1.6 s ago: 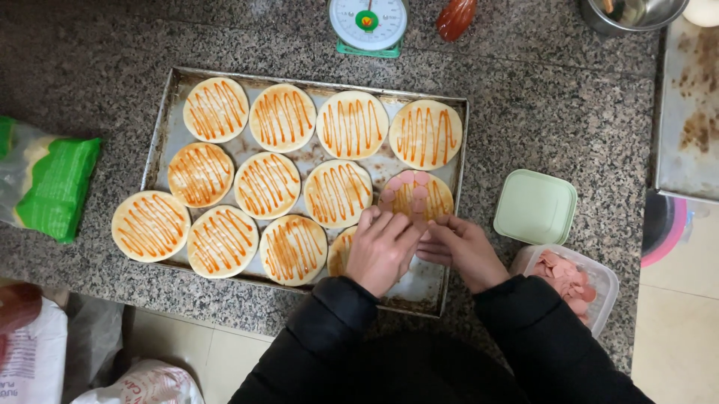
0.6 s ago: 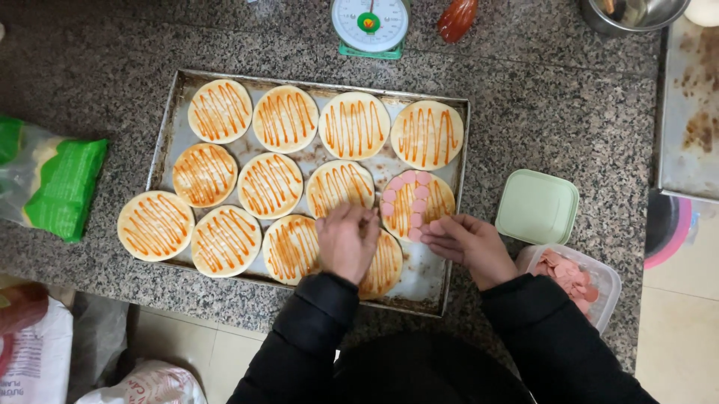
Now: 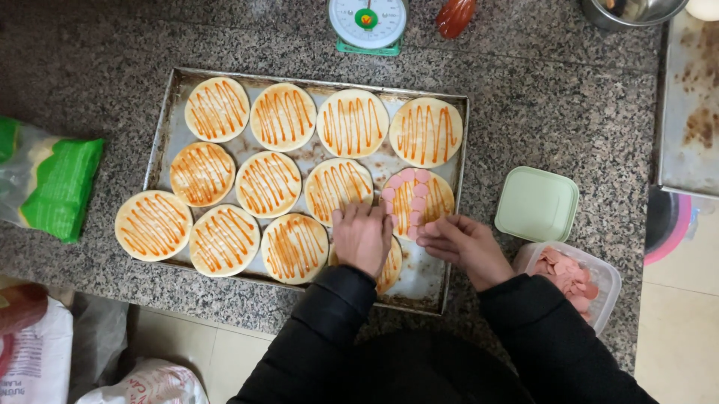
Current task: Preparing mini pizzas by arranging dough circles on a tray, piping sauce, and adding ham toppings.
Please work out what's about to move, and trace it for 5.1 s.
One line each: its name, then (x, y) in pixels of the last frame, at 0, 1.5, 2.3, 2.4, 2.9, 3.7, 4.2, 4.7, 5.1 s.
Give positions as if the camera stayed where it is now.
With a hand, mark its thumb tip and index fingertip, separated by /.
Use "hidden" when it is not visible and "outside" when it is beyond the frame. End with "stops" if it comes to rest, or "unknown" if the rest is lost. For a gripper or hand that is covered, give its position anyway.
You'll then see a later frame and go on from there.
stack of pink ham slices: hidden hidden hidden hidden hidden hidden hidden (546, 284) (572, 280)
left hand: (391, 219)/(384, 206) (402, 226)/(394, 218) (420, 226)/(413, 225) (407, 211)/(401, 214) (409, 187)/(403, 185) (406, 182)/(395, 186) (488, 271)/(479, 267) (506, 291)/(499, 282) (508, 291)/(504, 281)
right hand: (432, 218)/(428, 228) (435, 225)/(432, 231) (438, 218)/(421, 231) (441, 215)/(423, 226) (438, 219)/(425, 225) (475, 217)/(458, 219) (580, 275)/(575, 265) (546, 312)/(549, 296) (560, 284)/(568, 269)

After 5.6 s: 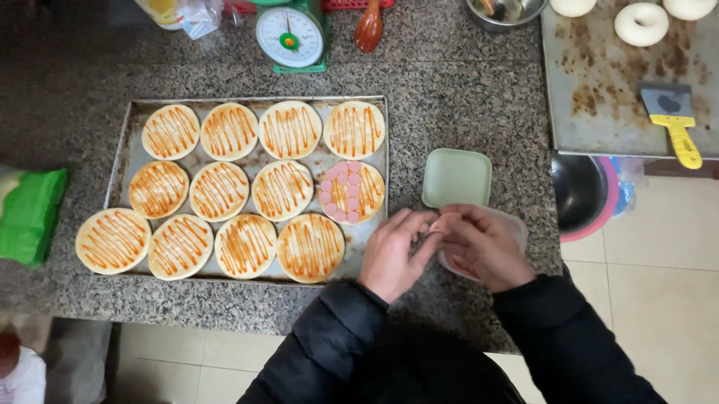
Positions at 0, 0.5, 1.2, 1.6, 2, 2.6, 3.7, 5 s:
stack of pink ham slices: (443, 224) (387, 217) (381, 216) (384, 218) (382, 220) (378, 218) (378, 220) (383, 211)
left hand: (439, 238)/(438, 219) (378, 224)/(377, 217) (343, 192)/(341, 198) (347, 191)/(341, 196) (347, 190)/(339, 183) (369, 216)/(363, 213) (348, 203)/(337, 190) (329, 190)/(327, 193)
right hand: (449, 221)/(443, 211) (388, 215)/(384, 204) (380, 208)/(378, 206) (384, 209)/(380, 210) (384, 208)/(379, 210) (380, 213)/(374, 208) (380, 210)/(375, 209) (382, 205)/(377, 201)

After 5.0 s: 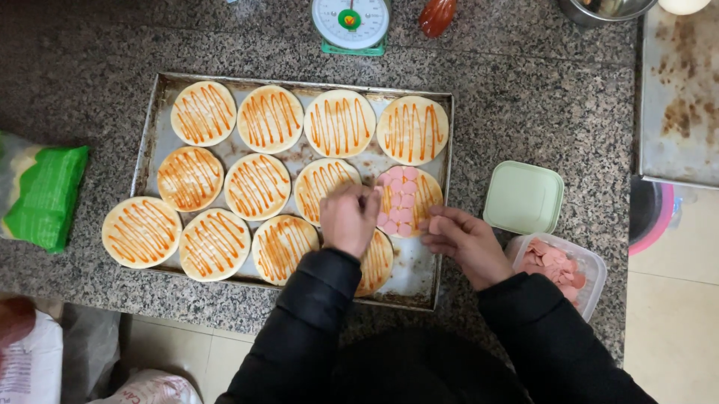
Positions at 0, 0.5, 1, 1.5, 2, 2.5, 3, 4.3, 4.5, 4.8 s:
stack of pink ham slices: (436, 226) (434, 227) (424, 228) (425, 235) (432, 231) (429, 227) (440, 225) (456, 216) stops
left hand: (379, 197)/(375, 199) (388, 192)/(380, 187) (420, 231)/(415, 222) (387, 206)/(382, 208) (386, 202)/(379, 189) (423, 227)/(419, 218) (429, 227)/(427, 223) (441, 194)/(434, 193) (459, 213)/(457, 209) (455, 218)/(446, 219)
right hand: (437, 221)/(429, 212) (436, 221)/(431, 214) (425, 225)/(421, 217) (422, 230)/(418, 231) (430, 233)/(423, 219) (431, 224)/(427, 218) (441, 226)/(436, 215) (465, 211)/(449, 207) (461, 212)/(447, 212) (455, 211)/(445, 210)

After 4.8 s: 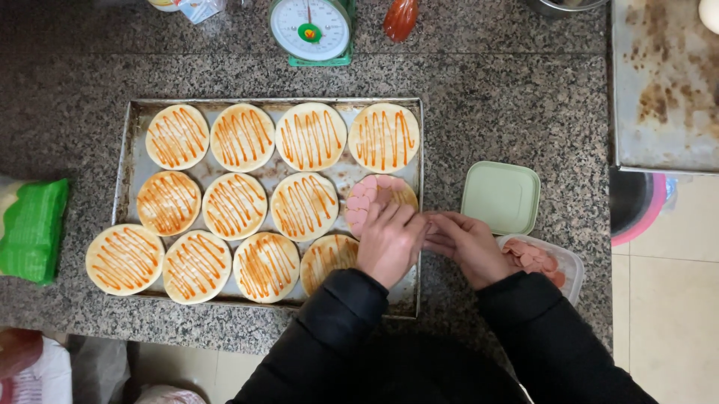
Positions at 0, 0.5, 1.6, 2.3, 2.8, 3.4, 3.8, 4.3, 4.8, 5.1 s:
stack of pink ham slices: (431, 226) (439, 221) (436, 221) (436, 222) (437, 222) (436, 225) (437, 223) (447, 218) (445, 220) (436, 225)
left hand: (428, 225)/(421, 226) (404, 197)/(400, 197) (411, 191)/(402, 193) (403, 213)/(406, 197) (403, 214)/(408, 199) (433, 225)/(433, 217) (434, 238)/(430, 237) (413, 209)/(404, 205) (411, 206)/(402, 191) (418, 217)/(412, 206)
right hand: (432, 216)/(424, 215) (441, 216)/(435, 212) (447, 214)/(432, 211) (447, 213)/(431, 211) (447, 213)/(431, 212) (443, 214)/(424, 228) (435, 217)/(431, 213) (445, 215)/(442, 211) (445, 216)/(440, 211) (444, 217)/(434, 215)

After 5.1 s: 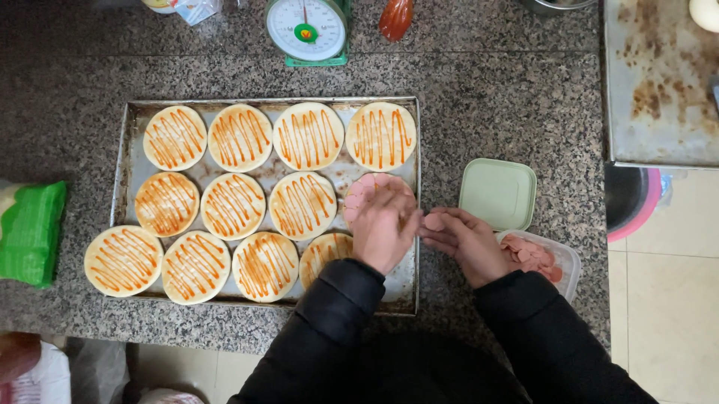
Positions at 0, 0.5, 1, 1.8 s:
left hand: (416, 214)/(409, 204) (393, 215)/(388, 207) (405, 217)/(395, 211) (419, 231)/(408, 236)
right hand: (441, 215)/(431, 213) (435, 219)/(428, 214) (438, 223)/(434, 215) (428, 225)/(418, 223)

